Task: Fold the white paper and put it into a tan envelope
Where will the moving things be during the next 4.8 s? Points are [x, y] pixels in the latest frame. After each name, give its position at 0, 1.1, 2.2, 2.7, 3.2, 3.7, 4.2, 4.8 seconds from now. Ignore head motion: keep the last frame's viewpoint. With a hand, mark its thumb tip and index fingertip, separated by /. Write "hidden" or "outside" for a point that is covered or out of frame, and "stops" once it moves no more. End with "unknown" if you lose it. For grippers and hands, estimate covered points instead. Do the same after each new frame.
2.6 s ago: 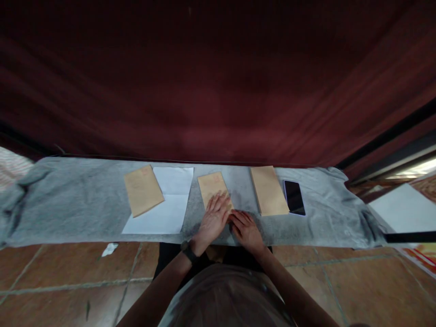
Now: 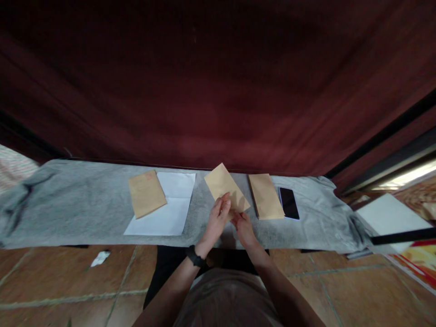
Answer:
tan envelope: [227, 192] [230, 203] [230, 198] [266, 193] stops
white sheet of paper: [167, 204] [167, 204] [167, 204] [167, 204] [167, 204] [167, 205] [195, 207] [220, 203]
left hand: [227, 202]/[229, 193] [235, 197]/[235, 188] [238, 236]/[242, 220] [229, 235]/[237, 222] [206, 231]/[202, 215] [179, 233]/[181, 223] [213, 229]/[219, 220] [226, 210]/[226, 199]
right hand: [234, 212]/[226, 207] [242, 225]/[239, 225] [248, 212]/[249, 214] [281, 204]/[284, 209] [282, 211]/[284, 207] [240, 224]/[234, 218] [240, 216]/[236, 213] [237, 205]/[234, 197]

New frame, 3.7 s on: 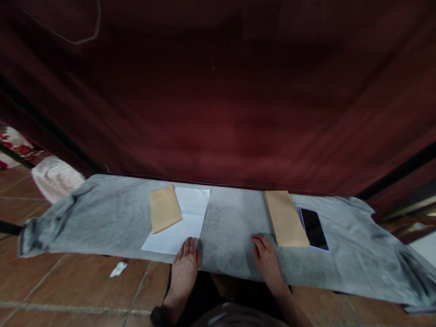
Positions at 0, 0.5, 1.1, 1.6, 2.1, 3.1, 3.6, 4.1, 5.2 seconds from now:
white sheet of paper: [182, 222] [209, 225] [235, 223] [236, 222] [236, 215] [234, 196] [231, 237] [230, 236] [232, 224]
left hand: [193, 252]/[194, 241] [227, 252]/[233, 242] [241, 230]/[241, 218] [219, 216]/[215, 206] unknown
right hand: [257, 248]/[249, 241] [256, 239]/[251, 235] [253, 226]/[249, 216] [247, 216]/[253, 206] unknown

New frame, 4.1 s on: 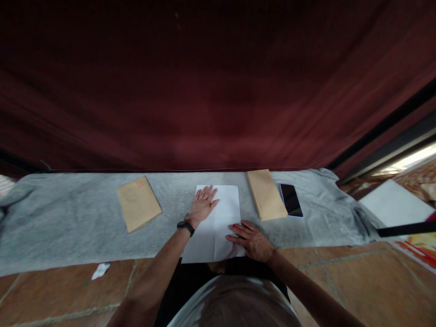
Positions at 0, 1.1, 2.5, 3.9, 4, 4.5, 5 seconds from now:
white sheet of paper: [215, 222] [216, 210] [218, 201] [217, 200] [217, 201] [217, 202] [216, 205]
left hand: [216, 201]/[217, 192] [197, 228]/[199, 227] [199, 193]/[196, 191] [218, 205]/[218, 194] [216, 205]/[218, 194] [201, 206]/[196, 196] [199, 211]/[196, 200]
right hand: [245, 249]/[227, 239] [238, 224]/[236, 229] [222, 206]/[222, 196] [222, 201]/[224, 191] [218, 205]/[219, 195] [225, 202]/[229, 192] [225, 203]/[226, 195]

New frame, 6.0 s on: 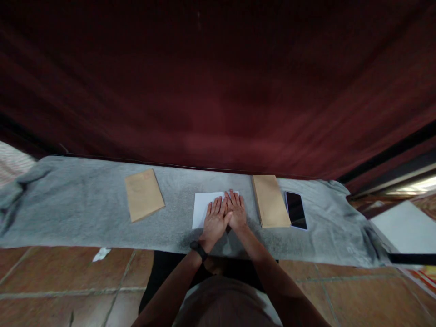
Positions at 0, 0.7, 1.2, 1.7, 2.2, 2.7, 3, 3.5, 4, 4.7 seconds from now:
white sheet of paper: [217, 210] [217, 210] [217, 209] [217, 208] [218, 209] [217, 208] [217, 208] [219, 208] [219, 210] [225, 215]
left hand: [229, 213]/[226, 200] [219, 214]/[216, 201] [221, 211]/[221, 199] [226, 203]/[227, 193] [211, 213]/[209, 201] [211, 214]/[209, 201] [212, 214]/[209, 201] [216, 216]/[210, 201] [212, 218]/[210, 205] [222, 237]/[225, 224]
right hand: [226, 205]/[225, 194] [228, 202]/[230, 191] [229, 215]/[229, 204] [228, 216]/[228, 204] [228, 215]/[229, 203] [219, 205]/[219, 195] [225, 201]/[227, 191] [232, 198]/[231, 191] [234, 198]/[233, 196] [239, 223]/[239, 225]

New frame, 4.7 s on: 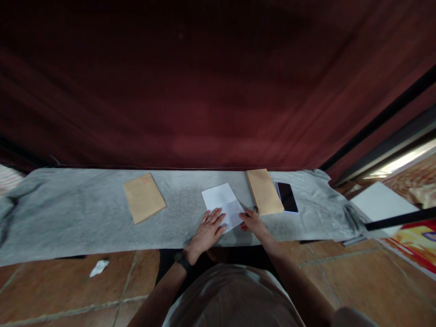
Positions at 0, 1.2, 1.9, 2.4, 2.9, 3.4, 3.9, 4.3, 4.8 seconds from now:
left hand: [223, 227]/[225, 217] [220, 204]/[221, 194] [217, 237]/[220, 222] [214, 232]/[219, 219] [210, 231]/[217, 224] [205, 229]/[216, 224] [212, 208]/[212, 211] [211, 206]/[211, 211] [210, 203]/[209, 206]
right hand: [238, 214]/[237, 216] [232, 226]/[229, 215] [239, 232]/[236, 218] [237, 231]/[236, 218] [240, 229]/[235, 226] [240, 231]/[235, 228] [241, 206]/[240, 212] [238, 198]/[239, 201] [235, 195]/[239, 197]

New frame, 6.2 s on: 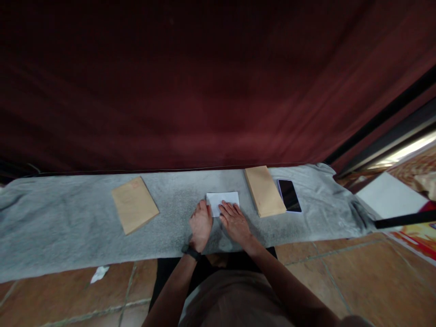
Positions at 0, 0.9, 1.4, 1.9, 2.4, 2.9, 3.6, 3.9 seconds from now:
left hand: [208, 208]/[207, 206] [219, 225]/[217, 213] [220, 212]/[216, 199] [210, 199]/[209, 193] [211, 189]/[204, 180] [210, 208]/[200, 196] [204, 206]/[202, 191] [217, 212]/[217, 200]
right hand: [221, 218]/[218, 208] [225, 221]/[222, 210] [229, 208]/[228, 199] [230, 203]/[232, 192] [223, 208]/[219, 196] [234, 203]/[229, 202] [226, 215]/[224, 206] [224, 217]/[223, 205]

